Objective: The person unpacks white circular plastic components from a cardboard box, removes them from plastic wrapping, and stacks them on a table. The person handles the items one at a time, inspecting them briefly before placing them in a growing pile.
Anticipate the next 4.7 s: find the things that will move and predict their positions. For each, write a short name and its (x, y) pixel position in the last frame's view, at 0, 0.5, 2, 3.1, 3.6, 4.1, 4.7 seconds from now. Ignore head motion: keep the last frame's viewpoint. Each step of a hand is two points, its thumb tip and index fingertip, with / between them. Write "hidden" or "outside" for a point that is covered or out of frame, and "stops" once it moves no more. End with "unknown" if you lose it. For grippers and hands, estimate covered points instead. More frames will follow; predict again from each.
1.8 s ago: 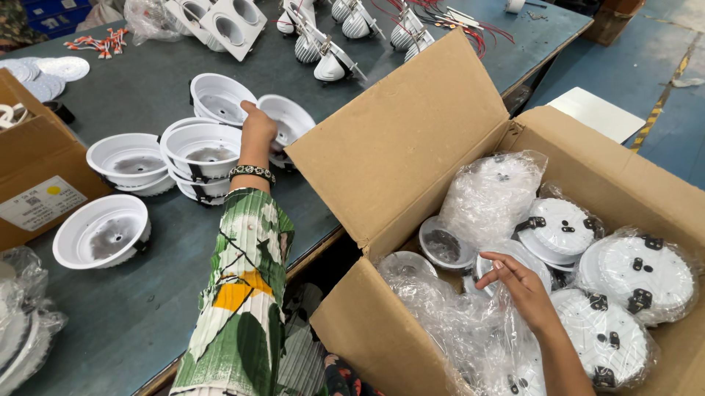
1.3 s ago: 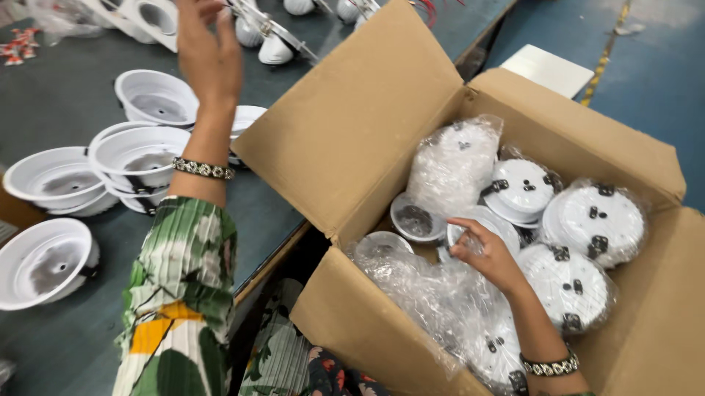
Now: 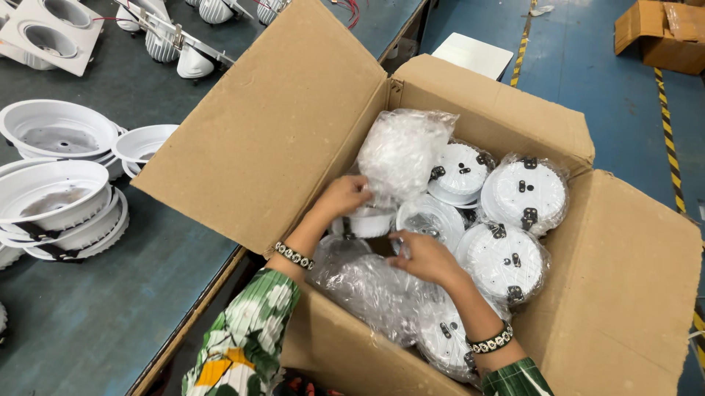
white round housing with brownish centre: (368, 218) (362, 235) (372, 237) (379, 205) (333, 165) (322, 161) (404, 198)
clear plastic bag: (366, 213) (377, 220) (375, 231) (393, 206) (394, 205) (352, 242) (314, 207)
left hand: (373, 193)/(372, 187) (387, 203)/(382, 203) (385, 236)/(383, 228) (351, 194)/(362, 181) (286, 165)/(304, 154) (285, 165)/(299, 154) (391, 238)/(407, 227)
right hand: (391, 263)/(392, 236) (389, 242)/(406, 210) (389, 238)/(388, 231) (446, 206)/(444, 213) (444, 212)/(445, 222) (391, 292)/(389, 285) (441, 208)/(422, 202)

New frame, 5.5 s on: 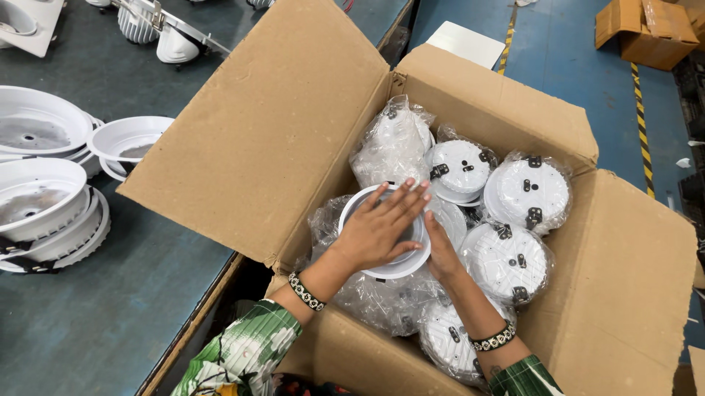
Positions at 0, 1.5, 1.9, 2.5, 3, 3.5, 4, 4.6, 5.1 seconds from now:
white round housing with brownish centre: (384, 231) (416, 186) (414, 186) (414, 186) (415, 185) (424, 192) (421, 188) (416, 188) (407, 197)
left hand: (422, 245)/(427, 195) (360, 181)/(373, 165) (358, 182)/(370, 166) (359, 184)/(370, 167) (365, 187)/(371, 166) (408, 251)/(373, 166) (388, 223)/(373, 160) (376, 199)/(368, 162) (360, 184)/(367, 161)
right hand: (435, 212)/(410, 206) (436, 228)/(443, 190) (439, 226)/(444, 190) (427, 239)/(444, 190) (439, 237)/(448, 189) (443, 236)/(452, 194) (469, 219)/(456, 192) (469, 210)/(455, 185) (468, 210)/(451, 186)

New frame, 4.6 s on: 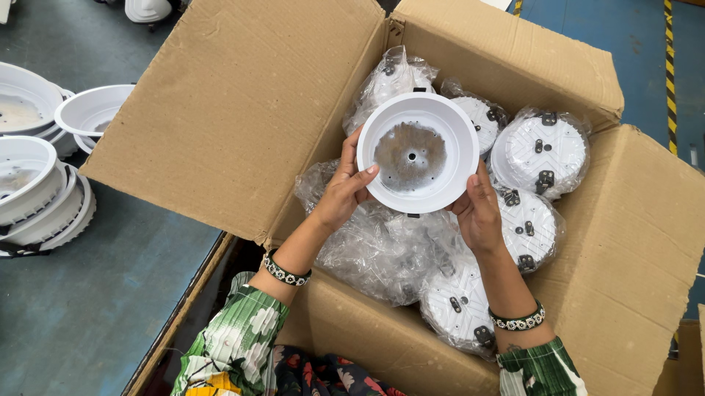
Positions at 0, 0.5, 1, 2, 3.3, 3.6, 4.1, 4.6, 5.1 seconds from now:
white round housing with brownish centre: (418, 153) (408, 163) (407, 168) (404, 245) (355, 103) (361, 106) (358, 100) outside (112, 77)
left hand: (374, 167)/(365, 126) (356, 150)/(364, 124) (350, 146)/(371, 127) (392, 199)/(404, 198) (323, 131)/(319, 108) (330, 132)/(314, 106) (325, 126)/(340, 107) outside (98, 55)/(52, 60)
right hand: (475, 175)/(461, 148) (474, 176)/(457, 150) (467, 180)/(450, 155) (448, 192)/(414, 193) (469, 166)/(434, 167) (467, 167)/(433, 168) (465, 170)/(435, 169) (404, 219)/(391, 204) (408, 210)/(393, 199)

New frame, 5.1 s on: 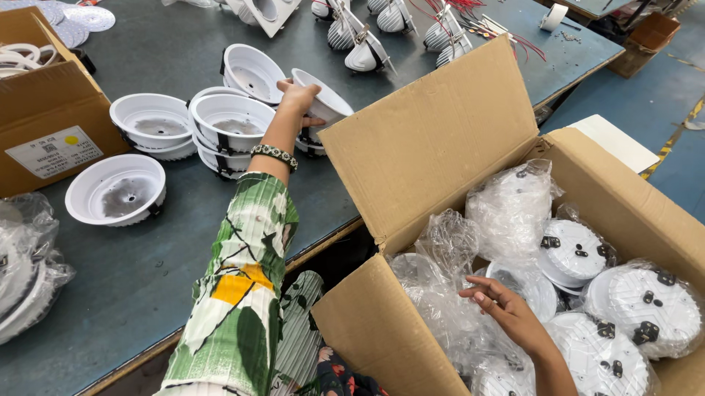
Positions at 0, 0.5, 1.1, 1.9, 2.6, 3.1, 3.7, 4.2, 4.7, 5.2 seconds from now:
tall stack of white round housings: (231, 132) (231, 132) (237, 129) (230, 108) (208, 80) (204, 71) (209, 83) stops
white round housing with dark patch: (116, 190) (116, 190) (116, 190) (116, 190) (116, 190) (116, 190) (133, 189) (177, 149) (164, 134) (181, 145)
short stack of white round housings: (154, 124) (154, 124) (154, 124) (154, 124) (137, 102) (134, 101) (134, 101) (134, 101) (134, 101) hidden
left hand: (323, 82)/(293, 73) (335, 136)/(327, 89) (251, 167)/(269, 142) (265, 145)/(270, 130) (227, 118)/(243, 92) (229, 108)/(241, 84) (184, 217)/(173, 192) (212, 174)/(211, 157) (200, 151)/(201, 142) (276, 135)/(272, 119)
right hand: (479, 295)/(467, 280) (476, 297)/(467, 282) (482, 296)/(473, 282) (495, 297)/(487, 287) (490, 294)/(488, 286) (490, 293)/(487, 286) (479, 290)/(476, 280) (486, 296)/(483, 287) (476, 297)/(476, 287) (445, 302)/(449, 289)

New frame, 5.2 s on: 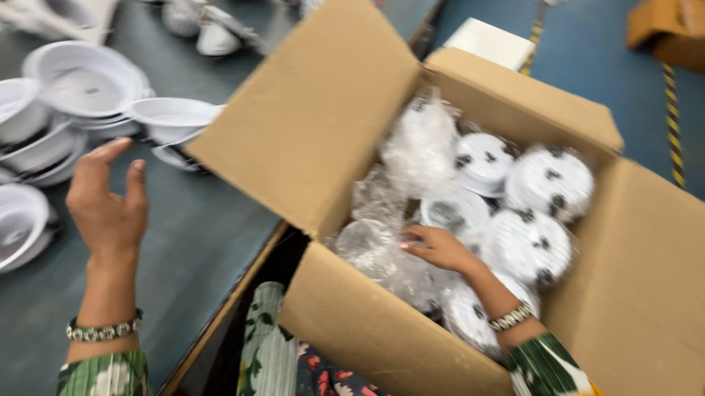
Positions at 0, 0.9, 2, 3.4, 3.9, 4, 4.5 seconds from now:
white round housing with grey centre: (454, 216) (455, 216) (418, 199) (433, 186) (453, 206) (463, 209) (428, 176)
clear plastic bag: (454, 216) (458, 216) (423, 208) (434, 196) (486, 197) (505, 192) (440, 244)
left hand: (147, 165)/(131, 149) (434, 227)/(437, 224) (428, 219)/(430, 189) (404, 193)/(395, 186) (416, 201)/(413, 195) (420, 200)/(421, 185) (390, 172)/(388, 152)
right hand: (403, 249)/(401, 235) (378, 292)/(379, 270) (448, 195)/(440, 187) (463, 193)/(471, 177) (536, 189)/(527, 189) (565, 193)/(551, 192) (489, 188)/(463, 188)

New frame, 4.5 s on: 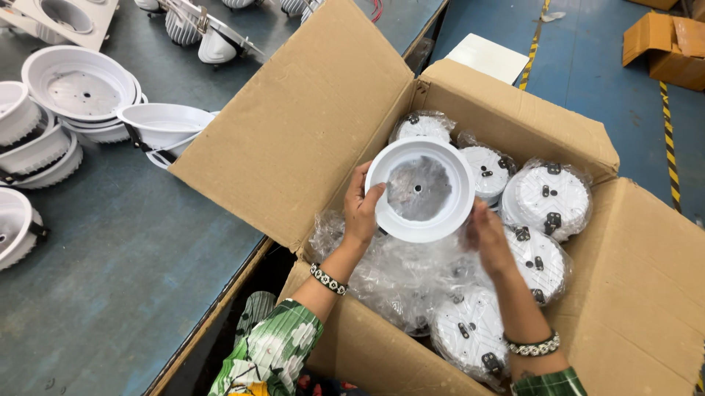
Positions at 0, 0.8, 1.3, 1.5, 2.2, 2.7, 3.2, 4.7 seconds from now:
white round housing with grey centre: (420, 189) (427, 205) (433, 209) (433, 209) (452, 202) (460, 200) (456, 200) (382, 259)
left hand: (382, 185)/(381, 163) (375, 181)/(393, 168) (370, 182)/(400, 172) (370, 180)/(400, 172) (423, 221)/(413, 175) (430, 240)/(416, 177) (416, 220)/(410, 178) (336, 259)/(335, 233)
right hand: (482, 203)/(457, 202) (499, 213)/(456, 213) (491, 211)/(463, 209) (491, 210)/(463, 207) (507, 210)/(485, 201) (517, 212)/(495, 196) (514, 217)/(492, 199) (435, 244)/(422, 224)

